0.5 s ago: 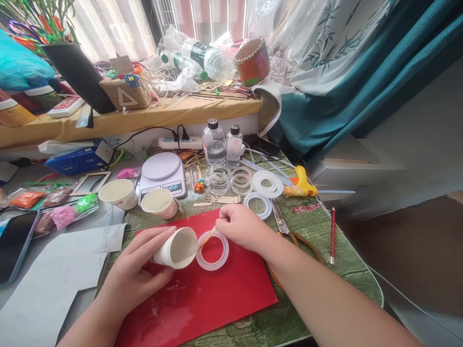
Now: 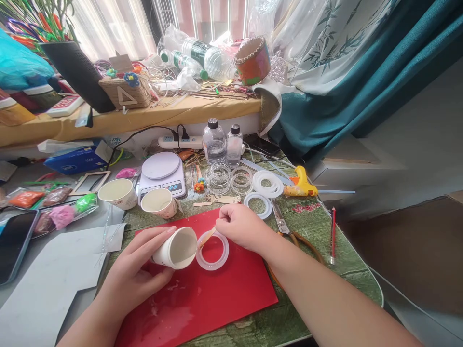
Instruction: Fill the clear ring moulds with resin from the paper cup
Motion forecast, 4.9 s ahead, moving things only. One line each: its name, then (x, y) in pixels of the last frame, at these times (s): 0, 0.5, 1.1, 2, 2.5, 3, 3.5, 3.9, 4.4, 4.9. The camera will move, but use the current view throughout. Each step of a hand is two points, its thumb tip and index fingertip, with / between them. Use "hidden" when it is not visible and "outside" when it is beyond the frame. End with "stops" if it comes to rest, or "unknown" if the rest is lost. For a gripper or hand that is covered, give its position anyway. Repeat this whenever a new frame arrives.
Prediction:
wooden stirring stick: (208, 237) (208, 237) (207, 237) (210, 226) (198, 229) (191, 240) (189, 248) (191, 247) (190, 238) (195, 237)
right hand: (221, 230)/(229, 226) (221, 229)/(229, 226) (218, 228)/(228, 229) (221, 216)/(234, 219) (209, 224)/(222, 233) (203, 241)/(215, 247) (201, 243)/(218, 250) (202, 239)/(218, 246) (201, 243)/(214, 250) (205, 236)/(221, 241)

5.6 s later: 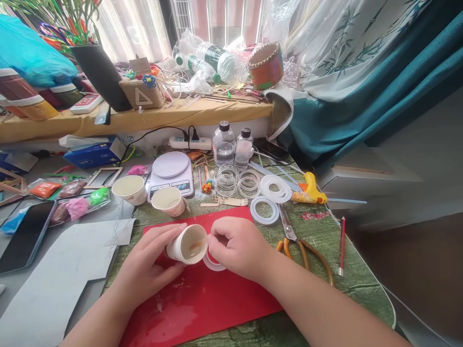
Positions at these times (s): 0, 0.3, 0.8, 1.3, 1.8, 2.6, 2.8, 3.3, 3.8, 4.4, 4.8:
wooden stirring stick: (200, 244) (195, 234) (195, 242) (198, 235) (198, 233) (196, 245) (194, 245) (198, 237) (199, 236) (201, 241) (197, 247)

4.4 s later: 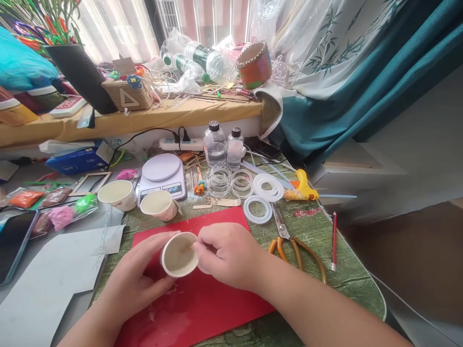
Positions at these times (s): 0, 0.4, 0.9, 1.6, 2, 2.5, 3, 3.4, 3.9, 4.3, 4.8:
wooden stirring stick: (191, 247) (187, 253) (191, 242) (190, 246) (187, 253) (182, 253) (186, 249) (185, 255) (191, 240) (190, 238) (188, 245)
right hand: (196, 248)/(215, 258) (196, 249)/(214, 258) (196, 247)/(215, 256) (195, 249)/(215, 258) (195, 248)/(216, 258) (196, 250)/(214, 258) (196, 246)/(215, 257) (197, 245)/(216, 255) (198, 246)/(216, 257) (202, 238)/(221, 251) (203, 242)/(220, 253)

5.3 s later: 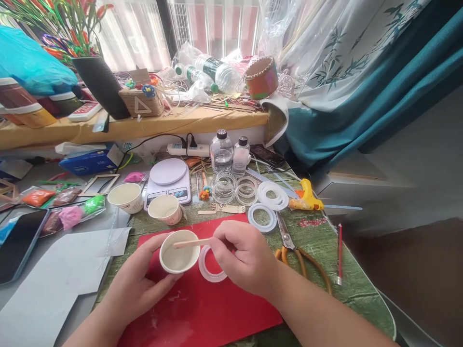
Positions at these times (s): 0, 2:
white paper cup: (179, 253) (189, 337)
wooden stirring stick: (193, 243) (200, 227)
left hand: (174, 265)/(175, 237) (194, 293)/(199, 284)
right hand: (212, 241)/(227, 255) (212, 221)/(220, 230)

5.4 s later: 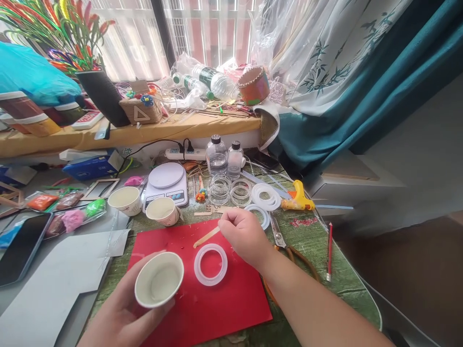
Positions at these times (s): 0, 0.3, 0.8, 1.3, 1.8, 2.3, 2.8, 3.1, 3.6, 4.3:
white paper cup: (159, 280) (161, 271) (168, 267) (170, 268) (173, 267) stops
wooden stirring stick: (207, 236) (207, 237) (205, 243) (202, 237) (202, 239) (202, 239) (202, 237) (196, 245) (192, 242) (191, 242)
left hand: (170, 282)/(160, 256) (164, 278)/(157, 256) (166, 276)/(165, 251) (168, 279)/(167, 252) (166, 280)/(168, 253) (166, 280)/(171, 253) stops
right hand: (220, 226)/(232, 233) (220, 229)/(232, 234) (217, 233)/(228, 238) (214, 229)/(224, 237) (213, 231)/(223, 239) (213, 233)/(224, 239) (216, 228)/(226, 237) (209, 235)/(220, 245) (203, 235)/(215, 246) (204, 234)/(216, 245)

